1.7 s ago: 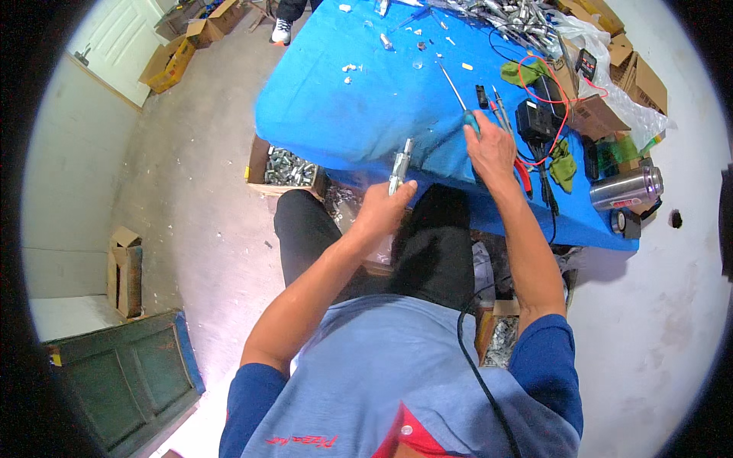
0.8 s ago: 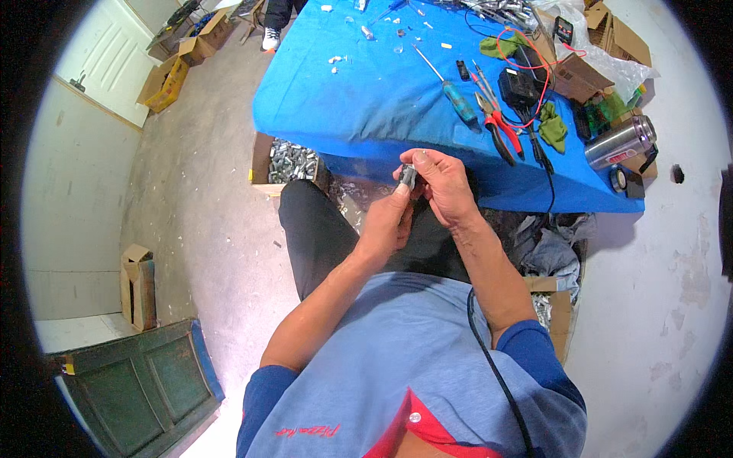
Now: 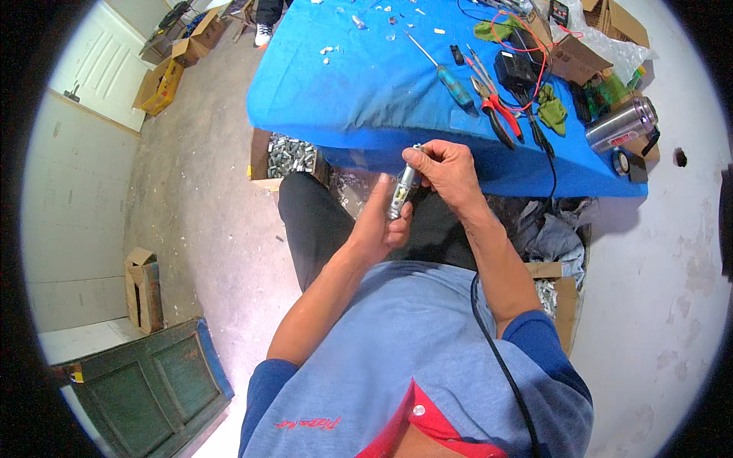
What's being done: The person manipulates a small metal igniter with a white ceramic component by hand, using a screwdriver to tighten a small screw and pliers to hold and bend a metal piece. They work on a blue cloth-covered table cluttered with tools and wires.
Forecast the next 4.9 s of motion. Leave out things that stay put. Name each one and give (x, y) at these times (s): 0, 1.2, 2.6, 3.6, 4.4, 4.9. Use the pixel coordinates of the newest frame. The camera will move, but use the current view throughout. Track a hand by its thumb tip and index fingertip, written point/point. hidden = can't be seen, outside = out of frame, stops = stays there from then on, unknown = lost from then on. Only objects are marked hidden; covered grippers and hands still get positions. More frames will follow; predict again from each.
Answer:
metal igniter with white ceramic body: (403, 189) (399, 185) (381, 125) (390, 118) stops
teal-handled screwdriver: (441, 71) (441, 71) (435, 65) (477, 164) (461, 168) (463, 167)
left hand: (384, 176)/(403, 209) (387, 178)/(400, 215) (371, 138)/(380, 163) (383, 135)/(388, 162) (383, 133)/(383, 162) (383, 136)/(382, 163)
right hand: (405, 153)/(411, 162) (406, 153)/(396, 161) (441, 80)/(450, 70) (492, 191)/(494, 171) (483, 195)/(482, 169) (484, 196)/(482, 171)

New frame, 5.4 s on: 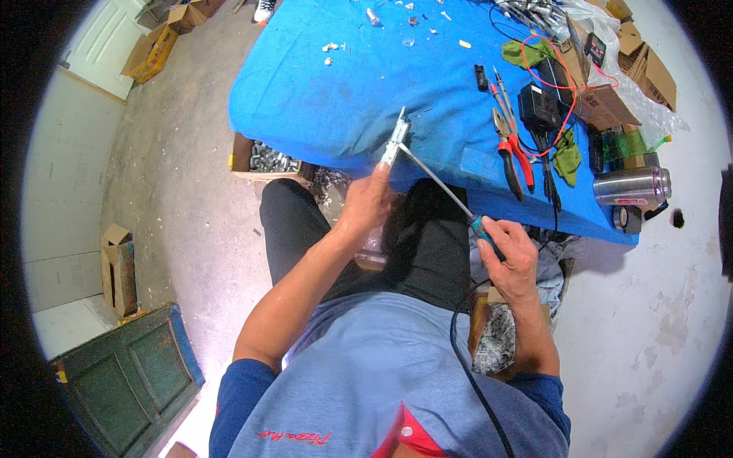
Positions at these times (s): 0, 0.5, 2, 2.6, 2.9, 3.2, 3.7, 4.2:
metal igniter with white ceramic body: (394, 143) (393, 143) (394, 130) (395, 128) (397, 125) (390, 128) stops
teal-handled screwdriver: (468, 213) (472, 210) (458, 207) (470, 183) (473, 183) (458, 188) (460, 185) (445, 191)
left hand: (383, 161)/(378, 196) (385, 163)/(377, 198) (391, 147)/(393, 185) stops
right hand: (483, 245)/(487, 221) (489, 241)/(491, 216) (471, 239)/(470, 211) (492, 212)/(484, 185) (491, 204)/(483, 184) (473, 216)/(470, 194) (477, 209)/(475, 186) (456, 218)/(459, 193)

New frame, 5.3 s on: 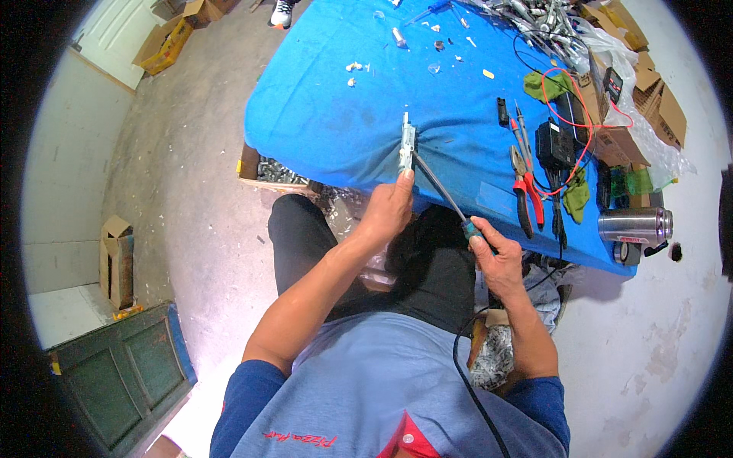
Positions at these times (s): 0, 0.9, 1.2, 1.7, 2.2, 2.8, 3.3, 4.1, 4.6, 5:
metal igniter with white ceramic body: (407, 151) (400, 160) (401, 160) (402, 163) (421, 185) (419, 220) (416, 203) (417, 168) (418, 163) (417, 159)
teal-handled screwdriver: (460, 215) (466, 217) (468, 220) (449, 192) (439, 182) (436, 215) (422, 181) (492, 235) (487, 232) (492, 223)
left hand: (410, 169)/(403, 210) (402, 177)/(399, 217) (397, 179)/(396, 214) (404, 183)/(409, 217) (430, 214)/(422, 246) (391, 205)/(384, 224) (401, 205)/(391, 223) (396, 178)/(384, 193) (402, 181)/(388, 194) (405, 180)/(393, 193)
right hand: (473, 240)/(474, 219) (480, 241)/(480, 223) (484, 244)/(484, 226) (446, 219)/(454, 204) (433, 209)/(433, 195) (467, 240)/(457, 211) (458, 206)/(445, 181) (511, 264)/(510, 240) (505, 266)/(503, 238) (515, 250)/(509, 224)

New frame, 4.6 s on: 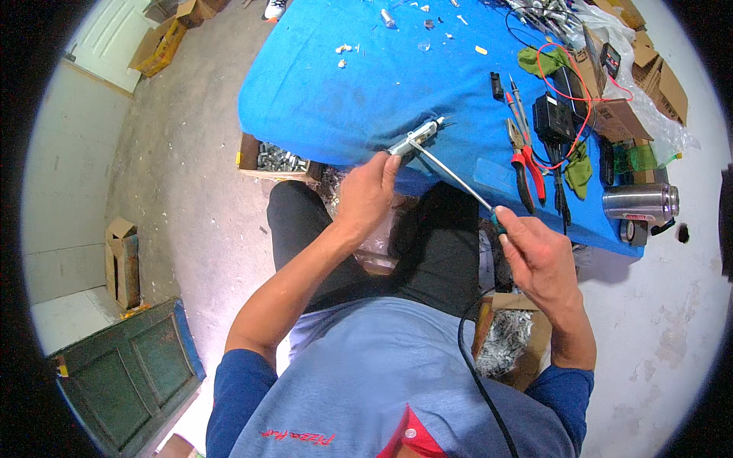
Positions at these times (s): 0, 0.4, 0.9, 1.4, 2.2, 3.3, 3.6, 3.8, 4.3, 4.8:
metal igniter with white ceramic body: (412, 140) (412, 136) (410, 135) (409, 134) (411, 137) (407, 137) (406, 135) (405, 135) (401, 130) (398, 127)
teal-handled screwdriver: (486, 205) (491, 197) (490, 195) (489, 193) (491, 189) (487, 192) (490, 185) (491, 180) (481, 187) (479, 185)
right hand: (506, 241)/(502, 211) (516, 223)/(508, 197) (510, 227)/(503, 199) (513, 216)/(502, 199) (515, 215)/(502, 186) (511, 221)/(501, 192) (517, 211)/(504, 184) (519, 199)/(507, 177) (505, 211)/(495, 184) (505, 193)/(488, 186)

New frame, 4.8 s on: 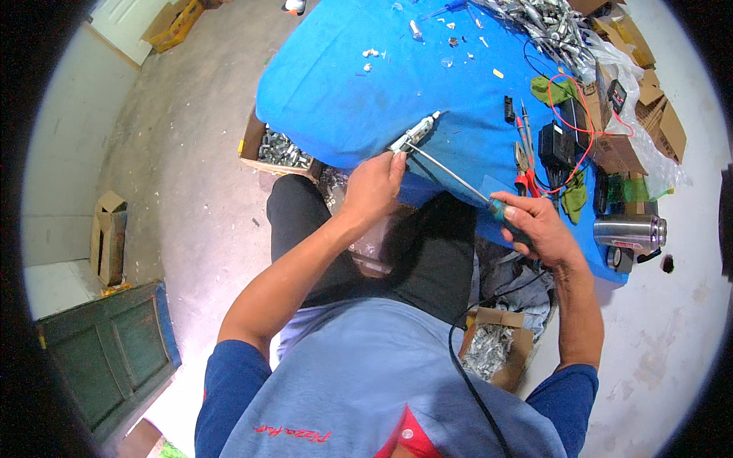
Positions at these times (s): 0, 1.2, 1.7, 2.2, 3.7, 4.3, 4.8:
metal igniter with white ceramic body: (412, 135) (408, 208) (393, 251) (401, 265) (425, 265) (437, 275) (445, 281)
teal-handled screwdriver: (483, 199) (456, 120) stops
left hand: (404, 154)/(390, 172) (392, 202)/(382, 227) (384, 235)/(395, 262) (394, 253)/(395, 273) (418, 276)/(405, 305) (420, 272)/(418, 293) (419, 267)/(403, 302)
right hand: (508, 209)/(492, 202) (414, 223)/(422, 199) (397, 266)/(396, 249) (403, 275)/(399, 263) (450, 237)/(426, 246) (469, 263)/(468, 254) (484, 263)/(481, 255)

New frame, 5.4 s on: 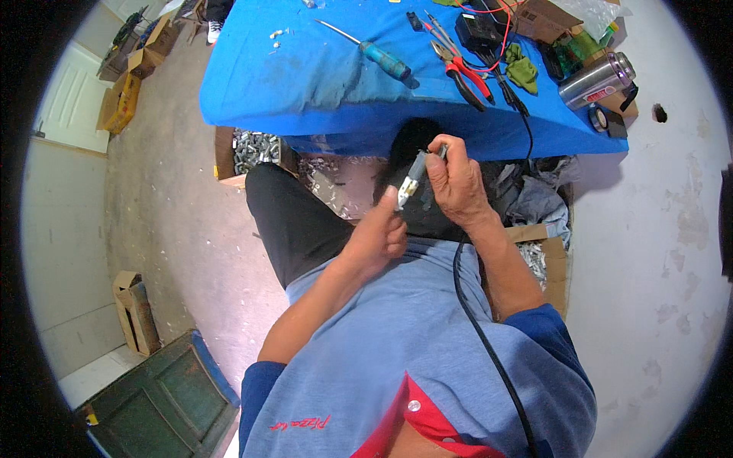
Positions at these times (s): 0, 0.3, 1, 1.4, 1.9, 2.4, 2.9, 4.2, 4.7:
metal igniter with white ceramic body: (411, 181) (416, 179) (429, 205) (408, 215) (410, 215) (409, 217) (414, 219) (400, 216) (404, 232)
small metal tip piece: (442, 151) (509, 175) hidden hidden hidden hidden hidden hidden hidden
left hand: (390, 187)/(392, 218) (389, 185)/(381, 226) (406, 208)/(388, 236) (419, 228)/(404, 244) (419, 224)/(407, 235) (420, 227)/(405, 239) (419, 227)/(403, 242) (406, 223)/(399, 239) (417, 248)/(402, 257)
right hand: (429, 158)/(436, 146) (505, 178)/(506, 167) (439, 215)/(432, 190) (428, 216)/(416, 199) (428, 217)/(419, 200) (426, 211)/(420, 213) (426, 198)/(428, 219) (417, 216)/(410, 204) (414, 229)/(431, 227)

